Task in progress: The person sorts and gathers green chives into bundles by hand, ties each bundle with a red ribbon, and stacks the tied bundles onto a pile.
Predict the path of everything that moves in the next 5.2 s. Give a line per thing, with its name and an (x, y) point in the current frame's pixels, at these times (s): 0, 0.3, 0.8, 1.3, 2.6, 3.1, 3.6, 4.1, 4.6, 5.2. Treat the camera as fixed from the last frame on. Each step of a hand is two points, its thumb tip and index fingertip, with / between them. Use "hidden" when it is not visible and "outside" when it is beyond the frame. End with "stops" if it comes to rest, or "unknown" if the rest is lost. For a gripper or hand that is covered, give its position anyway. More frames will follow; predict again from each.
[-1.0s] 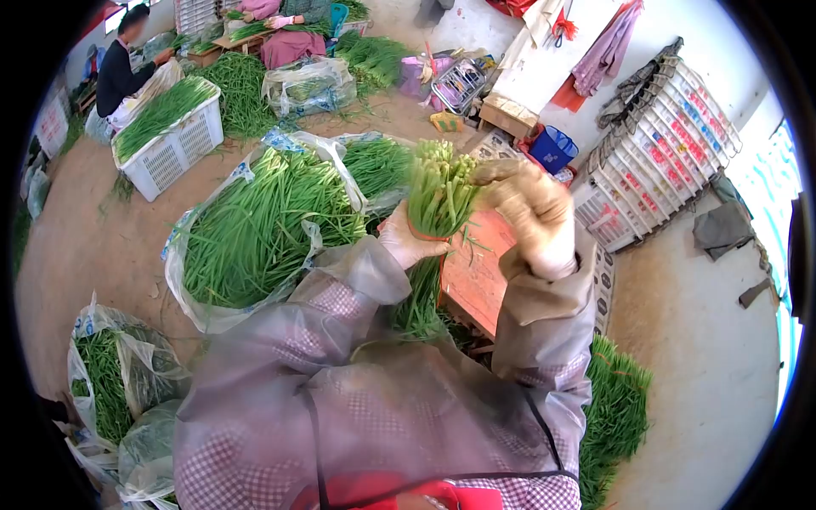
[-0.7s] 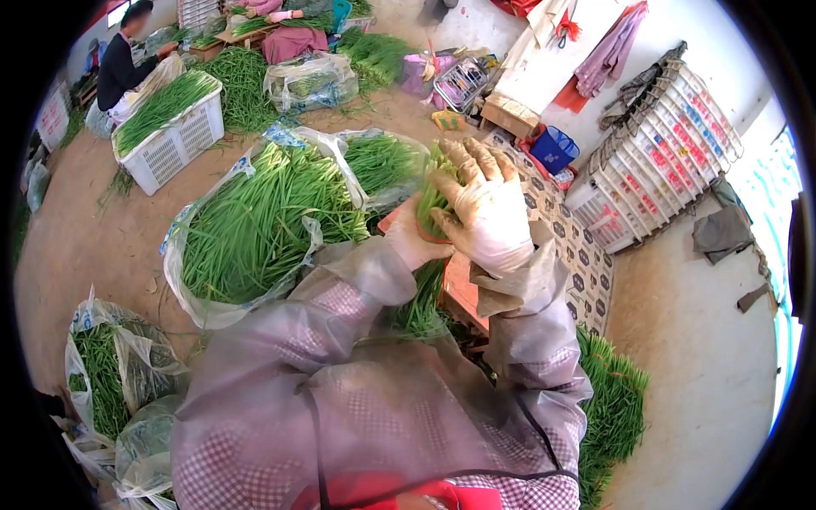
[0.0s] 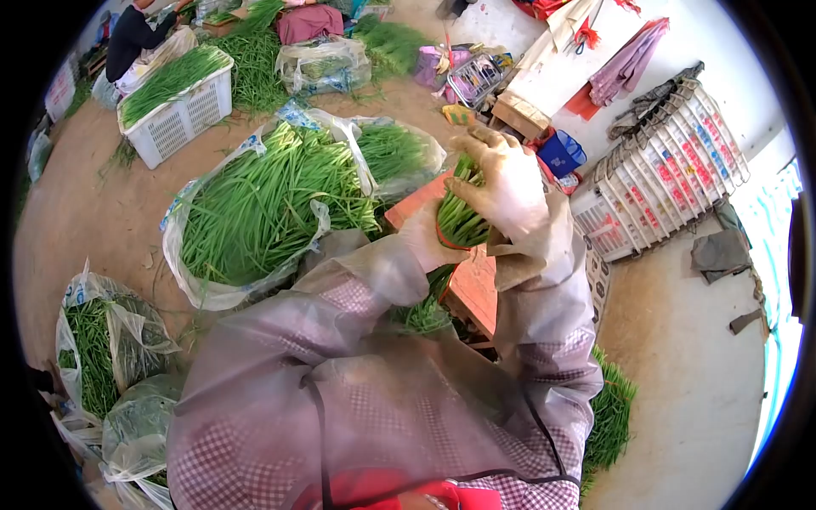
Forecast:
green chive bundle tied with red ribbon: (453, 236) (457, 240) (466, 251) (489, 240) (422, 173) (426, 173) (453, 180) (413, 149) (449, 159) (472, 160)
left hand: (471, 250)/(460, 199) (469, 248)/(459, 200) (474, 260)/(461, 210) (484, 250)/(473, 201) (374, 116)/(380, 113) (375, 121)/(381, 117) (386, 116)/(390, 113) (350, 91)/(358, 95) (389, 97)/(397, 103) (415, 92)/(423, 101)
right hand: (466, 172)/(466, 140) (493, 141)/(493, 144) (462, 202)/(472, 183) (545, 140)/(542, 138) (424, 315)/(424, 320) (445, 230)/(449, 229) (472, 223)/(490, 187) (526, 230)/(518, 233) (503, 197)/(491, 201) (454, 291)/(443, 287)

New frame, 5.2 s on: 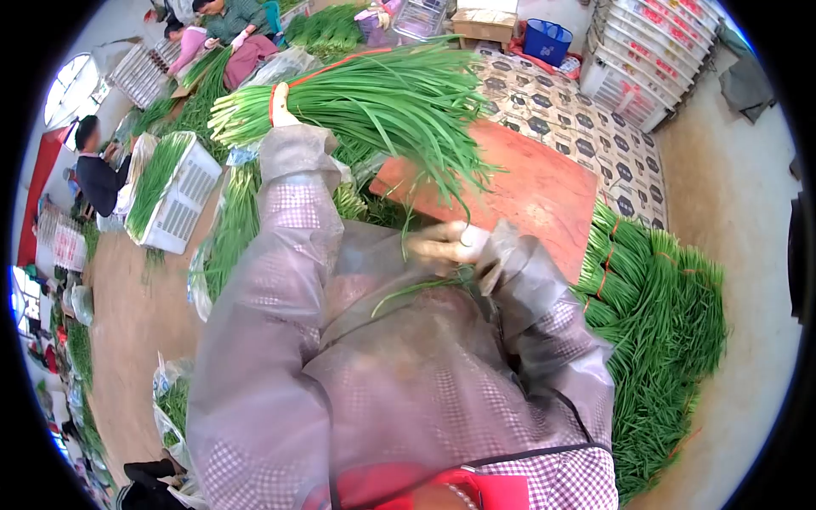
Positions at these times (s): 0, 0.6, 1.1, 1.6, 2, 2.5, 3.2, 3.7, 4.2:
green chive bundle tied with red ribbon: (354, 105) (384, 100) (393, 114) (519, 174) (686, 282) (685, 370) (673, 372) stops
left hand: (281, 82)/(302, 80) (301, 84)/(325, 79) (346, 76)/(360, 70) (556, 193)/(588, 155) (611, 287)/(620, 224) (426, 161)/(435, 143) (417, 238)/(423, 235) (445, 292)/(442, 294) (402, 242)/(405, 239)
right hand: (424, 242)/(422, 240) (393, 205)/(395, 197) (427, 286)/(425, 279) (489, 276)/(534, 186) (636, 317)/(655, 283) (686, 370)/(693, 375) (545, 296)/(538, 296) (492, 330)/(489, 335) (497, 338)/(496, 343)

